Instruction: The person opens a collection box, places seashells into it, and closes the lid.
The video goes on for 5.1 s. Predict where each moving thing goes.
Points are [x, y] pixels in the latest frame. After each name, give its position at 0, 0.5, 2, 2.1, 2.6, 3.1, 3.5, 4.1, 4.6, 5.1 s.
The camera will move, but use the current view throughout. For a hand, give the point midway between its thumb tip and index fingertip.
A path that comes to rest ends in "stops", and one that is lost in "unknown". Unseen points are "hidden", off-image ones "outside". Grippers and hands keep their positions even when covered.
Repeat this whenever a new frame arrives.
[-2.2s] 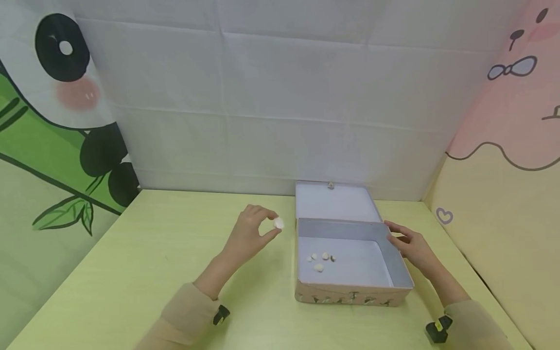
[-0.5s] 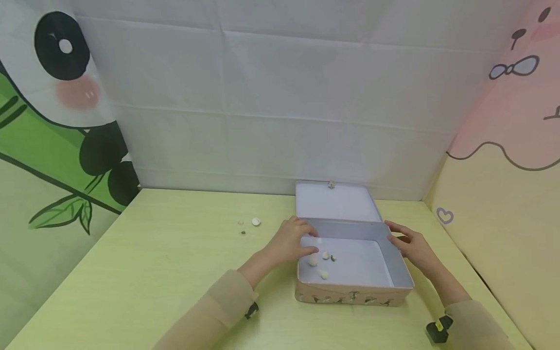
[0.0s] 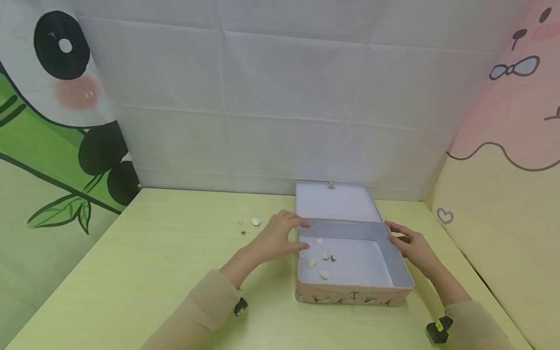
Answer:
tiny brownish seashell: [243, 232] [243, 232] [243, 232] [243, 232] [243, 233] [242, 233] [242, 232] [243, 233] [243, 229] [250, 223]
left hand: [302, 236] [284, 227] [236, 231] [236, 232] [237, 236] [235, 234] [235, 232] [235, 233] [235, 229] [242, 224]

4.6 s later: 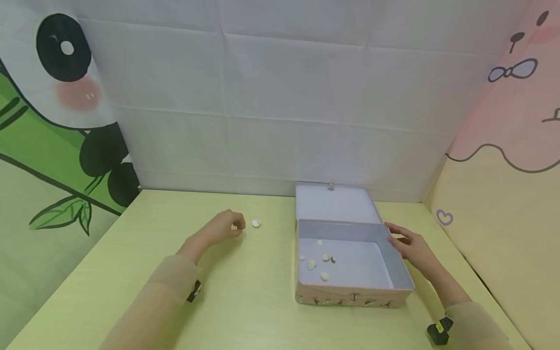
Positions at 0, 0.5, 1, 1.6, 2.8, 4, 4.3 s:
tiny brownish seashell: [243, 230] [250, 224] [264, 224] [292, 232] hidden [301, 244] [301, 244]
left hand: [235, 231] [242, 226] [255, 225] [282, 230] [306, 242] [256, 212] [252, 214]

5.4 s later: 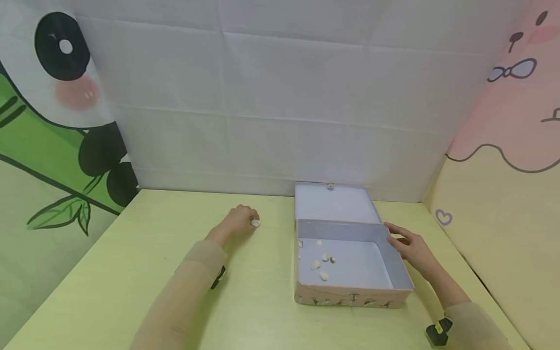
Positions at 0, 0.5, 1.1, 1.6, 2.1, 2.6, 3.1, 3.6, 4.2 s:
white seashell: [255, 223] [256, 220] [260, 217] [267, 215] [283, 221] [304, 232] [315, 245] [315, 253] [315, 262]
left hand: [250, 224] [250, 221] [256, 218] [263, 217] [278, 222] [299, 233] [310, 247] [310, 246] [294, 232]

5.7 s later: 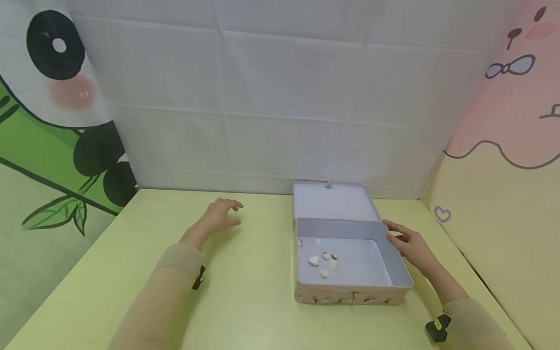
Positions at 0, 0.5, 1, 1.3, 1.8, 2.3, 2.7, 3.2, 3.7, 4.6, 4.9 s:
tiny pale seashell: hidden [239, 219] [239, 223] [238, 223] [241, 223] [248, 218] [260, 218] [295, 232] [316, 244] [317, 276] [317, 276]
left hand: [235, 214] [234, 221] [233, 224] [232, 225] [234, 224] [241, 219] [253, 220] [286, 233] [306, 245] [293, 213] [288, 204]

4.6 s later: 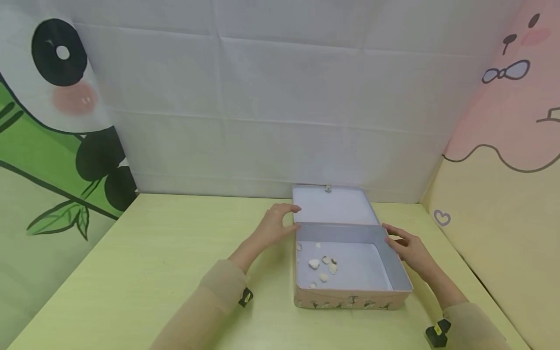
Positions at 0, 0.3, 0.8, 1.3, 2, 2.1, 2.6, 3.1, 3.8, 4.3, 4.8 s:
pink tin box with hinged lid: [347, 259] [347, 259] [347, 259] [349, 259] [348, 253] [348, 253] [348, 250] [347, 244] stops
left hand: [292, 217] [287, 208] [288, 207] [288, 207] [288, 202] [289, 200] [289, 196] [291, 192] [292, 188] [291, 189] [292, 194]
right hand: [376, 231] [376, 232] [377, 232] [377, 232] [376, 231] [376, 231] [377, 230] [375, 226] [374, 224] [376, 220] [395, 198]

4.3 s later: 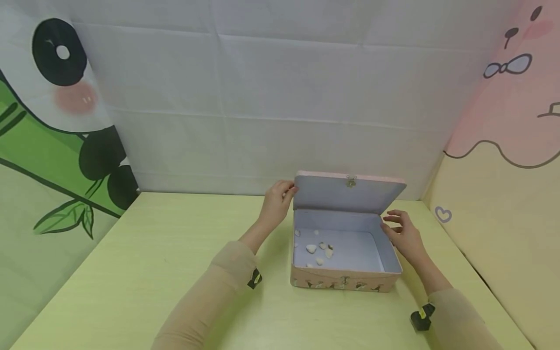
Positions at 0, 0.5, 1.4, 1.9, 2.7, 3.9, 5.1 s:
pink tin box with hinged lid: [345, 240] [347, 240] [346, 245] [341, 243] [336, 236] stops
left hand: [290, 187] [291, 191] [290, 204] [284, 214] [308, 244] [328, 259] [301, 238]
right hand: [376, 217] [395, 195] [386, 212] [381, 218] [372, 224] [369, 243] [366, 249]

